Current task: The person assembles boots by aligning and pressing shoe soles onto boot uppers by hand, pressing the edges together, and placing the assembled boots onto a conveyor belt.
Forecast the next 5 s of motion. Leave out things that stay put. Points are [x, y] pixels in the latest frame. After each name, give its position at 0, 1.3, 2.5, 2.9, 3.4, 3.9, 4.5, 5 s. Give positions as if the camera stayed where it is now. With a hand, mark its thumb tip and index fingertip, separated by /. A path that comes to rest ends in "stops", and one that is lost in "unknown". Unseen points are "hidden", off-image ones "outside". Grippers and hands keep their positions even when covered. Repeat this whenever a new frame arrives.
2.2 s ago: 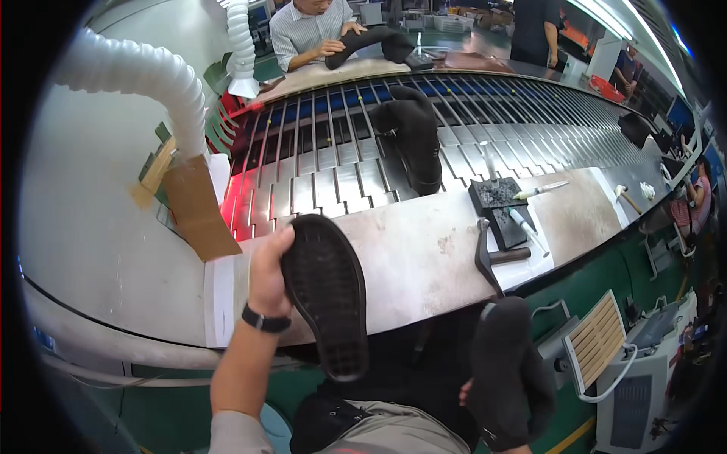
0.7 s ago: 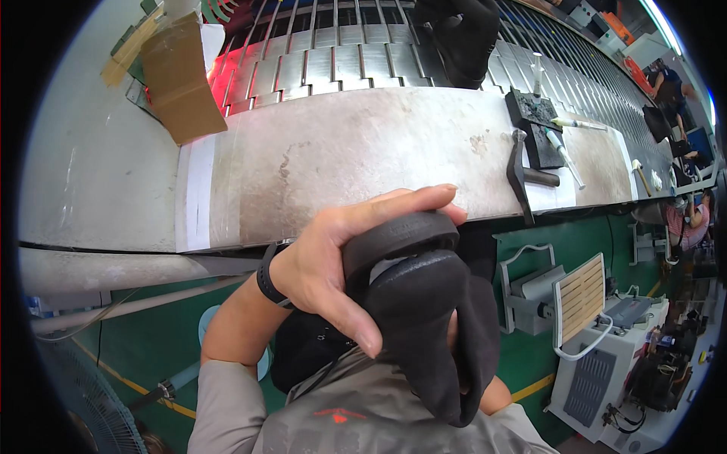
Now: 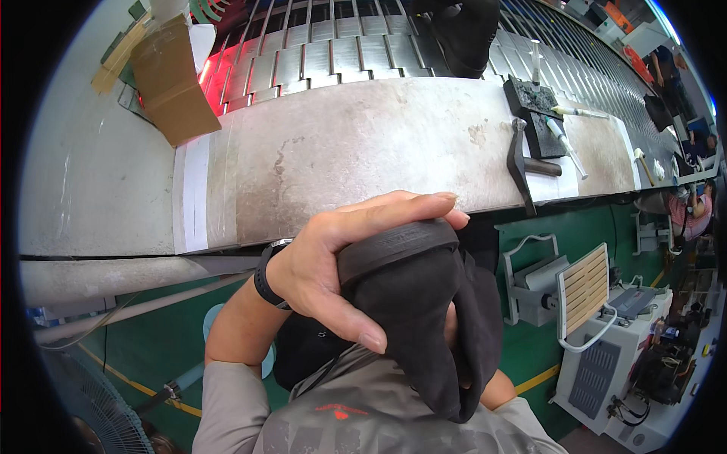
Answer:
black rubber boot sole: [398, 246] [433, 217] [496, 78] [479, 55] [438, 55] [442, 58] [431, 68] [436, 71]
tall black suede boot upper: [429, 323] [442, 306] [428, 110] [421, 92] [402, 83] [393, 92] [382, 135] [388, 141]
left hand: [374, 361]/[449, 192] [421, 260]/[415, 202] [439, 150]/[398, 34] [434, 144]/[392, 34] [424, 128]/[378, 38] [418, 107]/[373, 36] [413, 107]/[362, 39] [412, 108]/[361, 38]
right hand: [433, 301]/[429, 263] [426, 290]/[436, 248] [481, 154]/[513, 114] [464, 35]/outside [434, 31]/outside [429, 99]/[451, 53] [426, 84]/[433, 74] [435, 81]/[441, 88]

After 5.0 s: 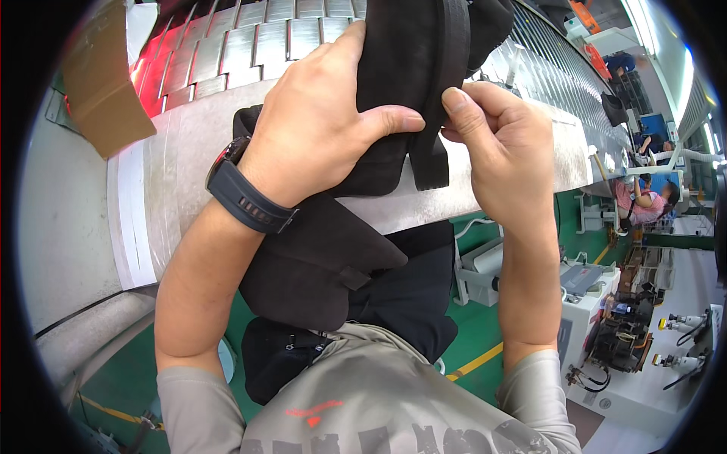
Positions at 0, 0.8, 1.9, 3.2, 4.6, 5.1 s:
black rubber boot sole: [448, 79] [459, 81] [463, 79] [447, 151] [387, 192] [381, 191]
tall black suede boot upper: [381, 153] [392, 107] [405, 97] [320, 164] [298, 194] [294, 184]
left hand: [414, 118]/[358, 23] [408, 123]/[355, 32] [401, 143]/[359, 38] [356, 199]/[380, 151] [360, 273]/[384, 215] [370, 280]/[381, 218]
right hand: [448, 92]/[446, 98] [451, 62]/[466, 99] [443, 25]/[489, 78] [414, 284]/[490, 189] [399, 266]/[437, 257] [411, 273]/[409, 265]

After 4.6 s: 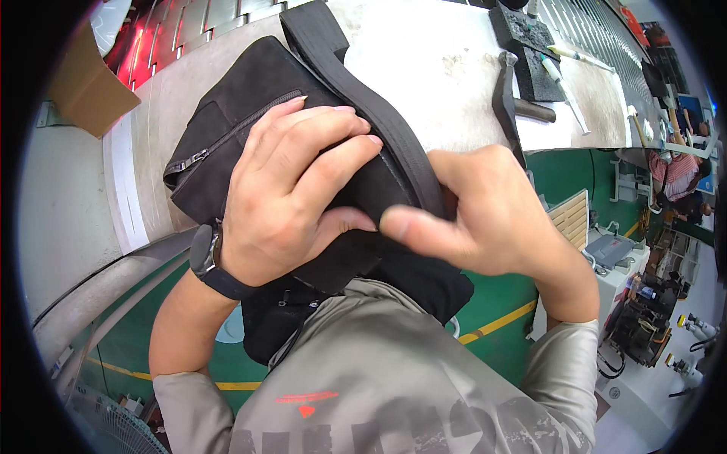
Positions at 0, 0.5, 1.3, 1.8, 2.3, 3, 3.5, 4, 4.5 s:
black rubber boot sole: [381, 117] [373, 116] [377, 112] [382, 106] [367, 98] [357, 94] [369, 109] [453, 45] [424, 37]
tall black suede boot upper: [273, 125] [269, 114] [257, 131] [297, 170] [278, 126] [282, 134] [285, 161] [306, 77] [295, 58]
left hand: [353, 214]/[372, 142] [363, 223]/[368, 145] [361, 202]/[361, 120] [348, 130]/[319, 83] [328, 204]/[331, 101] [330, 182]/[325, 85] [274, 99]/[264, 60] [425, 31]/outside [384, 12]/outside
right hand: [394, 206]/[447, 199] [408, 215]/[412, 207] [417, 149]/[449, 178] [399, 103]/[420, 155] [382, 139]/[438, 156] [372, 112]/[379, 110] [385, 220]/[403, 110] unknown

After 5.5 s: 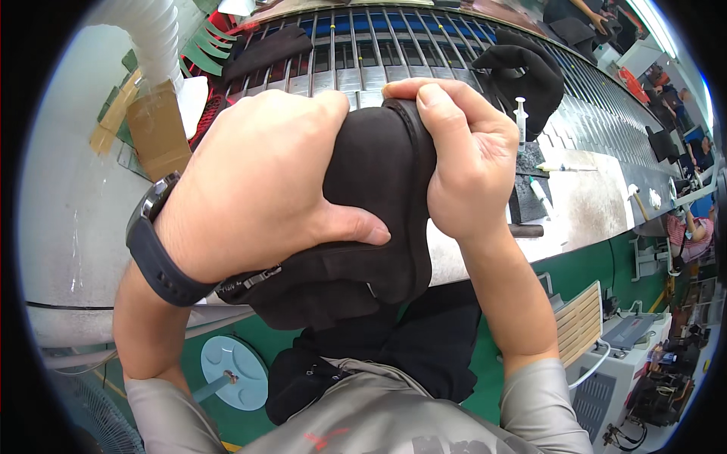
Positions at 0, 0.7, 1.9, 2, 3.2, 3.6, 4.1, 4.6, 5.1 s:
black rubber boot sole: [420, 199] [485, 366] [432, 393] [431, 389] [407, 282] [391, 303] [392, 292] [396, 286] [414, 264]
tall black suede boot upper: [358, 199] [424, 401] [380, 401] [378, 394] [347, 251] [340, 253] [342, 249] [340, 237] [345, 226]
left hand: [357, 226]/[322, 124] [384, 424]/[406, 359] [372, 437]/[382, 407] [372, 436]/[384, 406] [388, 335]/[354, 271] [383, 332]/[355, 276] [389, 342]/[352, 271] [401, 304]/[370, 221] [402, 299]/[372, 235]
right hand: [427, 87]/[393, 93] [515, 423]/[505, 291] [460, 448]/[453, 443] [461, 452]/[456, 444] [426, 302]/[403, 280] [404, 306]/[379, 294] [424, 287]/[393, 257] [407, 277]/[397, 257] [419, 297]/[410, 220]

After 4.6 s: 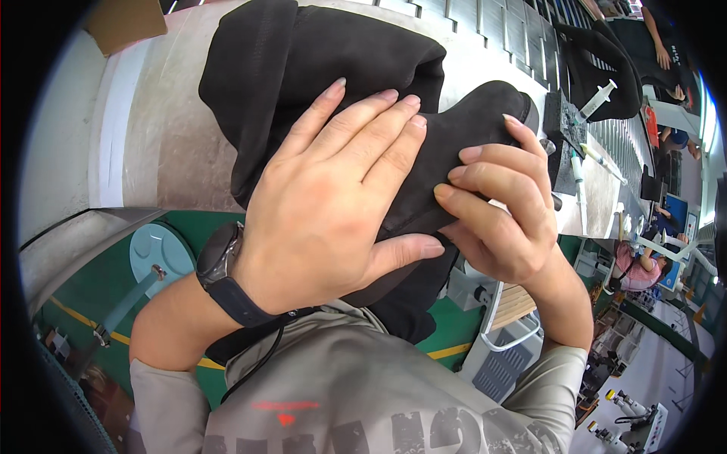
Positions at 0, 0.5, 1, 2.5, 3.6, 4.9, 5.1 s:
black rubber boot sole: [429, 227] [470, 206] [486, 185] [449, 118] [450, 180] [673, 257] [649, 329]
tall black suede boot upper: [358, 125] [369, 110] [383, 108] [343, 83] [377, 159] [645, 258] [638, 275]
left hand: [422, 250]/[422, 118] [433, 249]/[415, 139] [429, 238]/[432, 140] [317, 83]/outside [436, 32]/[417, 27] [581, 320]/[680, 230] [581, 376]/[678, 319]
right hand: [439, 214]/[451, 187] [454, 250]/[483, 142] [526, 119]/[510, 75] [502, 72]/[459, 116] [485, 47]/[453, 53] [655, 290]/[671, 252] [623, 350]/[653, 261]

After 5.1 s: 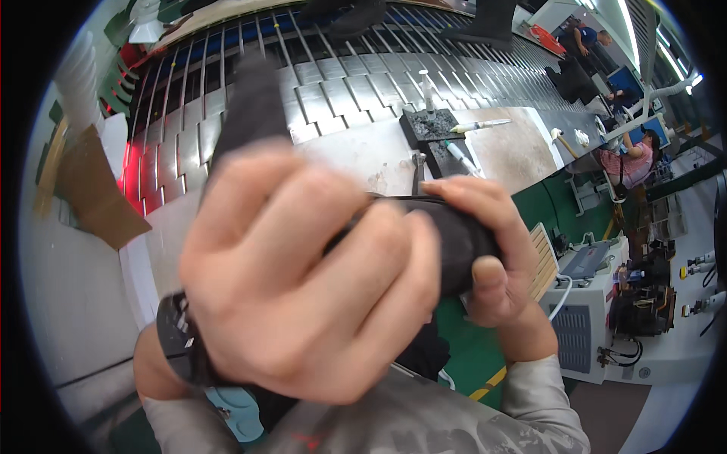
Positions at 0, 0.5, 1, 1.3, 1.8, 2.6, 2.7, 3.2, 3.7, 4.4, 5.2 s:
black rubber boot sole: [466, 233] [306, 299] [318, 223] [323, 233] [326, 242] [302, 228] [299, 228] [293, 208] [263, 86] [284, 108] [284, 108]
tall black suede boot upper: [375, 221] [412, 306] [354, 288] [356, 271] [363, 259] [361, 280] [358, 279] [367, 278] [299, 40] [315, 69] [315, 69]
left hand: [415, 302]/[408, 217] [303, 238]/[280, 200] [313, 259]/[291, 173] [305, 257]/[301, 206] [315, 261]/[316, 214] [301, 242]/[265, 202] [292, 242]/[264, 210] [264, 200]/[263, 199] [274, 274]/[259, 253] [264, 270]/[255, 259] [252, 268]/[247, 267]
right hand: [467, 263]/[451, 184] [395, 376]/[405, 316] unknown

